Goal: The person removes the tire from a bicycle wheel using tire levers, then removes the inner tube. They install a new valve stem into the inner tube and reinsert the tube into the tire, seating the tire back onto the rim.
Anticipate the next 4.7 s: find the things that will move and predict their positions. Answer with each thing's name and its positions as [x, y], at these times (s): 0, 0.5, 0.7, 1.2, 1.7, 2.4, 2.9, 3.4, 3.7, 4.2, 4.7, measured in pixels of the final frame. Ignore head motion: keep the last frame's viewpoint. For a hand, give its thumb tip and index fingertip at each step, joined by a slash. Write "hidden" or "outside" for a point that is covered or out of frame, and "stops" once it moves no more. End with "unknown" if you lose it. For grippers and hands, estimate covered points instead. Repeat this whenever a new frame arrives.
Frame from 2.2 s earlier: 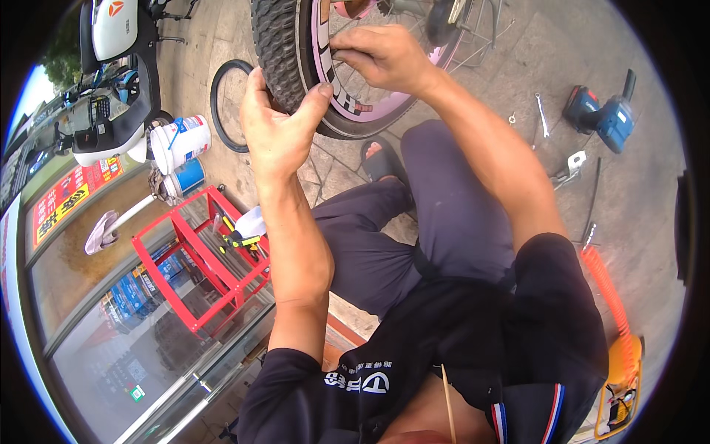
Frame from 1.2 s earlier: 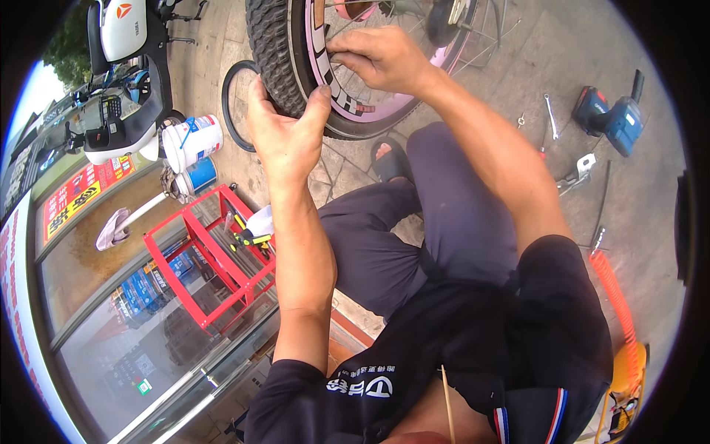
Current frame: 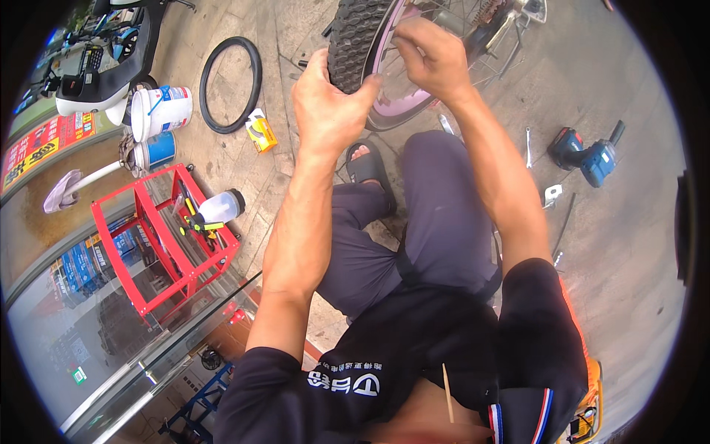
bicycle wheel with pink rim and knobby tire: [410, 39] [410, 42] [412, 51] [415, 55] [420, 43] [425, 35] [419, 34] [416, 47] [424, 44] [422, 49] [381, 111]
long flat metal tire lever: [447, 125] [447, 125] [447, 125] [447, 125] [447, 125] [473, 159] [534, 132] [547, 260] outside hidden hidden
left hand: [376, 74]/[353, 54] [381, 76]/[359, 59] [385, 76]/[361, 56] [362, 38]/[370, 20] [339, 34]/[371, 19] [358, 38]/[372, 22] [366, 43]/[374, 23] [358, 22]/[379, 25] [368, 16]/[385, 19] [369, 12]/[383, 21] [354, 28]/[346, 3]
right hand: [398, 38]/[395, 29] [406, 38]/[403, 32] [405, 41]/[401, 35] [411, 42]/[405, 31] [496, 168]/[496, 166] [469, 175]/[473, 167] [536, 173]/[534, 138] [591, 284]/[595, 254] [605, 324]/[614, 300] [642, 296]/[651, 273] [485, 78]/[487, 54]

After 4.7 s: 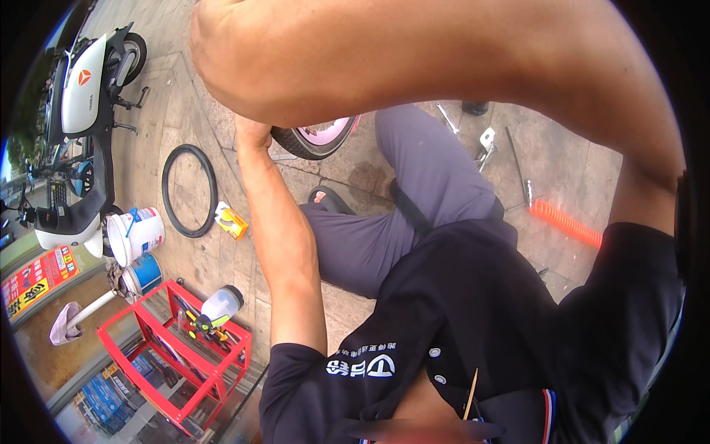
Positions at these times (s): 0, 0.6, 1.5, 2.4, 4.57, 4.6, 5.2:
bicycle wheel with pink rim and knobby tire: [316, 135] [320, 63] [317, 66] stops
long flat metal tire lever: hidden [400, 36] [414, 42] [425, 68] [363, 122] [365, 120] [377, 89]
left hand: [273, 82]/[261, 68] [266, 70]/[286, 70] [287, 88]/[278, 71] [263, 93]/[269, 78] [265, 93]/[275, 70] [265, 93]/[275, 70] [272, 94]/[273, 71]
right hand: [330, 48]/[329, 39] [402, 46]/[395, 34] [409, 48]/[414, 45] [418, 145]/[403, 128] [343, 153]/[320, 177] [347, 152]/[325, 176] [360, 121]/[352, 150]

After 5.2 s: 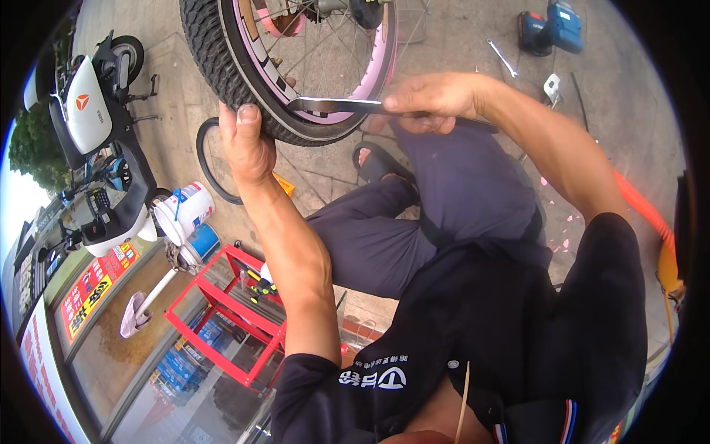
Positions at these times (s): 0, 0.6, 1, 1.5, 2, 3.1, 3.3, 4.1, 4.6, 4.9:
bicycle wheel with pink rim and knobby tire: [294, 42] [293, 40] [294, 43] [300, 26] [299, 32] [298, 31] [296, 32] [298, 35] [297, 31] [298, 27]
long flat metal tire lever: [383, 108] [378, 157] [475, 79] [530, 111] [555, 136] [569, 134] stops
left hand: [249, 106]/[248, 65] [288, 108]/[251, 71] [291, 90]/[240, 93] [271, 93]/[231, 91] [272, 85]/[224, 87] [278, 79]/[243, 71] [280, 79]/[242, 71] [288, 90]/[258, 70] [280, 93]/[254, 73] [273, 94]/[246, 74]
right hand: [382, 102]/[380, 132] [380, 155]/[363, 184] [482, 87]/[481, 88] [530, 123]/[536, 118] [552, 149]/[557, 146] [283, 73]/[268, 65] [281, 71]/[267, 62] [292, 70]/[288, 60] [288, 75]/[279, 64] [287, 77]/[278, 64]

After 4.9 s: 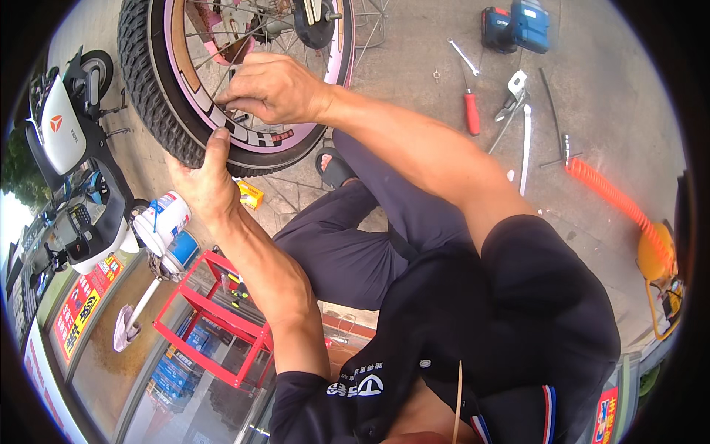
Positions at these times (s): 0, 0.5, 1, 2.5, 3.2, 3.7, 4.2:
bicycle wheel with pink rim and knobby tire: [238, 58] [245, 49] [243, 50] [241, 76] stops
orange coiled air hose with metal chuck: [612, 193] [612, 193] [614, 192] [211, 353] [258, 292] [281, 262] [320, 209]
left hand: [220, 131]/[194, 112] [215, 135]/[191, 119] [212, 137]/[190, 122] [232, 116]/[216, 104] [233, 115]/[217, 102] [237, 115]/[217, 99] [232, 118]/[215, 106]
right hand: [233, 109]/[222, 100] [481, 91]/[482, 86] [561, 150]/[573, 149] [259, 89]/[246, 83] [257, 93]/[239, 86] [261, 90]/[242, 88] [269, 87]/[250, 87]

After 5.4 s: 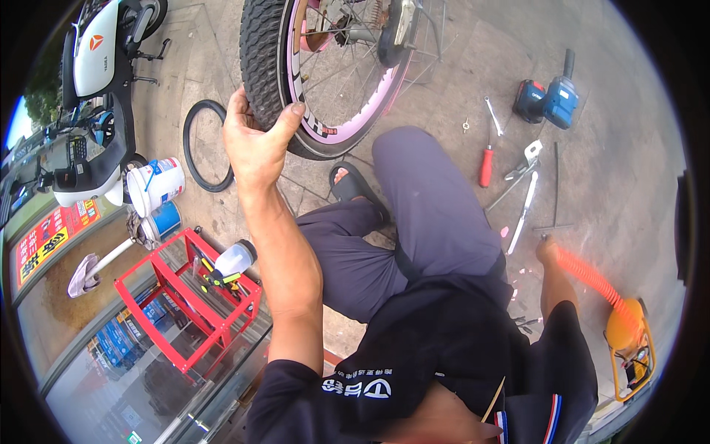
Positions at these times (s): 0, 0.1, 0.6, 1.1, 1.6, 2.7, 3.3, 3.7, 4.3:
bicycle wheel with pink rim and knobby tire: [325, 55] [326, 56] [321, 61] [309, 80] [328, 68] [332, 35] [341, 26] [334, 32] [334, 37]
orange coiled air hose with metal chuck: [590, 277] [590, 277] [590, 305] stops
left hand: [300, 102]/[268, 78] [297, 104]/[269, 79] [303, 98]/[280, 70] [305, 112]/[267, 85] [298, 107]/[266, 82] outside/[244, 0] outside outside/[245, 4] [277, 4]/[242, 29]
right hand: [540, 238]/[544, 235] [541, 227]/[544, 225] [398, 61]/[376, 42] [291, 38]/[258, 39] outside outside outside stops

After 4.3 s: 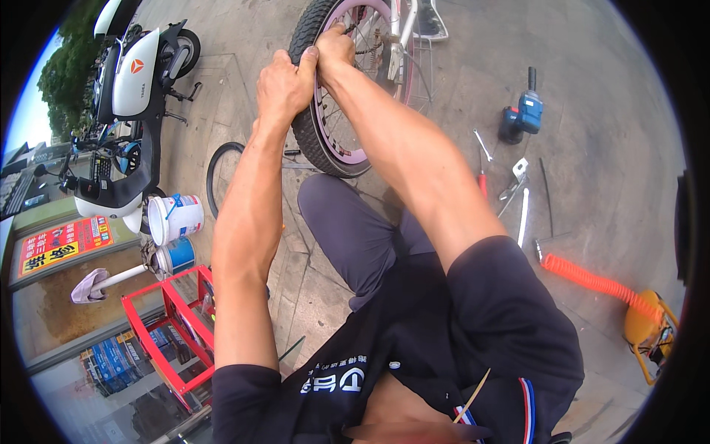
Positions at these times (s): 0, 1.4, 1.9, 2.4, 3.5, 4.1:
left hand: [314, 51]/[286, 69] [339, 18]/[305, 26] [344, 17]/[308, 26] [349, 25]/[315, 20] [348, 75]/[310, 74] [340, 95]/[311, 98]
right hand: [342, 24]/[323, 47] [341, 23]/[321, 53] [347, 25]/[366, 2] [353, 21]/outside [359, 9]/outside [343, 13]/outside

